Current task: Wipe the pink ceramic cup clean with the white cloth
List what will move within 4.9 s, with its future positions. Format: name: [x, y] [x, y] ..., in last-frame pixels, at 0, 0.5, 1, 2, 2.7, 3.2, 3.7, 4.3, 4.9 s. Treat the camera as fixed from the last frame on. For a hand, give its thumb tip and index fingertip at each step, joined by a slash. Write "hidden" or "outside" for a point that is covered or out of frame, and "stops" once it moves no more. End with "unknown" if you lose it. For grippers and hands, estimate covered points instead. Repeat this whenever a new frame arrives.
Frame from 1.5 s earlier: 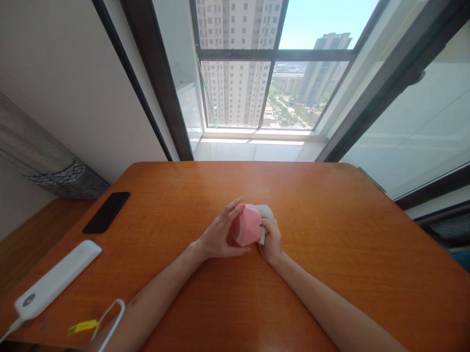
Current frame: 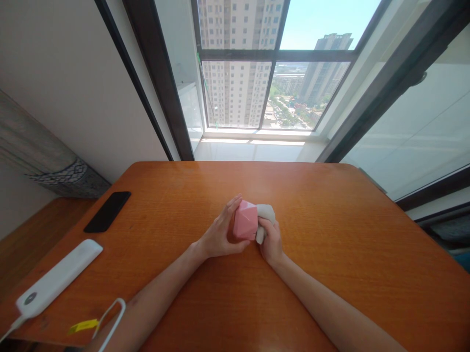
pink faceted ceramic cup: [246, 221] [248, 221] [239, 228] [248, 223] [238, 225] [249, 222] [246, 222] [241, 224] [248, 224]
white cloth: [265, 217] [267, 218] [261, 227] [265, 220] [260, 224] [267, 222] stops
left hand: [248, 245]/[240, 199] [249, 243]/[242, 201] [238, 231]/[241, 209] [250, 248]/[243, 204] [233, 217]/[240, 208] [250, 248]/[245, 204] [251, 244]/[242, 203] [237, 231]/[241, 200] [251, 247]/[246, 210]
right hand: [259, 219]/[253, 221] [261, 218]/[255, 220] [250, 230]/[248, 243] [258, 217]/[255, 218] [252, 225]/[250, 232] [260, 214]/[255, 210] [259, 218]/[259, 218] [256, 221]/[256, 227] [257, 215]/[253, 213]

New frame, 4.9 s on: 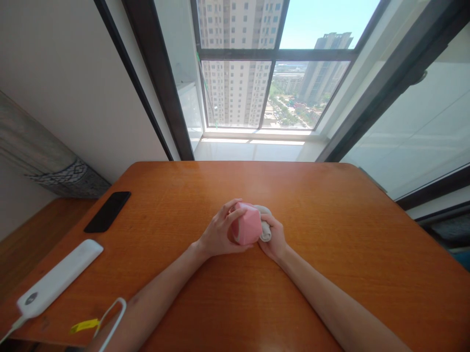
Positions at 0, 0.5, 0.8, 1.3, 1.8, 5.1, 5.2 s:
pink faceted ceramic cup: [248, 224] [243, 222] [241, 222] [237, 224] [234, 222] [245, 231] [243, 230]
white cloth: [264, 222] [262, 220] [261, 221] [258, 225] [253, 231] [265, 229] [264, 228]
left hand: [250, 247]/[246, 210] [249, 245]/[241, 204] [249, 242]/[240, 204] [238, 232]/[241, 206] [234, 228]/[241, 207] [248, 258]/[247, 218] [248, 258]/[245, 214]
right hand: [256, 215]/[252, 213] [254, 218]/[252, 222] [252, 220]/[252, 229] [249, 229]/[249, 242] [244, 240]/[247, 249] [256, 231]/[248, 221] [255, 232]/[248, 220]

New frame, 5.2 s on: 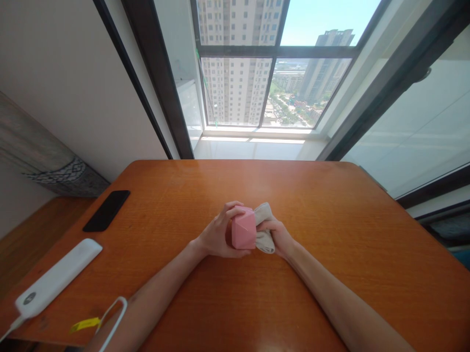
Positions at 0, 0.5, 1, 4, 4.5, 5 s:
pink faceted ceramic cup: [244, 229] [233, 220] [226, 214] [233, 232] stops
white cloth: [264, 227] [251, 241] [280, 193] [244, 219] stops
left hand: [248, 257]/[246, 213] [235, 227]/[240, 203] [213, 198]/[234, 199] [237, 229]/[243, 217] [235, 228]/[245, 214] unknown
right hand: [256, 231]/[248, 219] [246, 237]/[240, 243] [282, 198]/[282, 188] [247, 238]/[237, 215] [248, 237]/[238, 213] [245, 242]/[235, 219]

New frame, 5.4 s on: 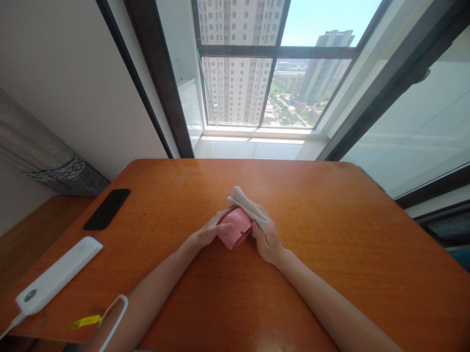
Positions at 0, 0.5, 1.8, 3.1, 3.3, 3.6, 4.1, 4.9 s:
pink faceted ceramic cup: [235, 228] [235, 235] hidden [233, 238] [239, 230] [237, 233] [234, 237] [238, 231]
white cloth: [249, 207] [246, 217] [242, 221] [240, 220] [251, 209] [240, 220] [241, 218] [250, 210]
right hand: [253, 221]/[242, 202] [246, 230]/[241, 212] [251, 238]/[239, 216] [248, 250]/[234, 224] [257, 224]/[243, 205] [246, 254]/[232, 225] [250, 246]/[234, 221] [255, 224]/[240, 209]

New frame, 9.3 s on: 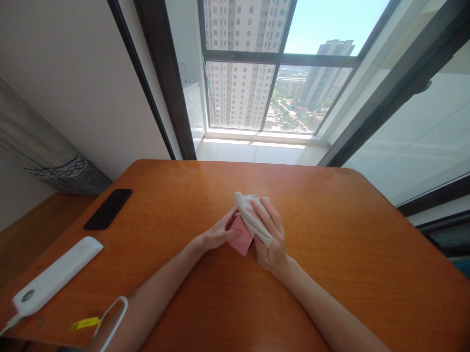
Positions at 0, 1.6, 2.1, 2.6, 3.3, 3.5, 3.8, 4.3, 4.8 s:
pink faceted ceramic cup: hidden hidden hidden [235, 247] [242, 238] [243, 236] [245, 234] [247, 238] [249, 242]
white cloth: [253, 217] [245, 225] [245, 228] [246, 225] [253, 218] [242, 232] [257, 212] [255, 216] [255, 215]
right hand: [254, 238]/[246, 215] [244, 263]/[232, 232] [244, 275]/[229, 238] [246, 259]/[232, 230] [258, 234]/[242, 220] [238, 288]/[220, 254] [264, 222]/[246, 215] [259, 230]/[243, 219] [264, 222]/[247, 221]

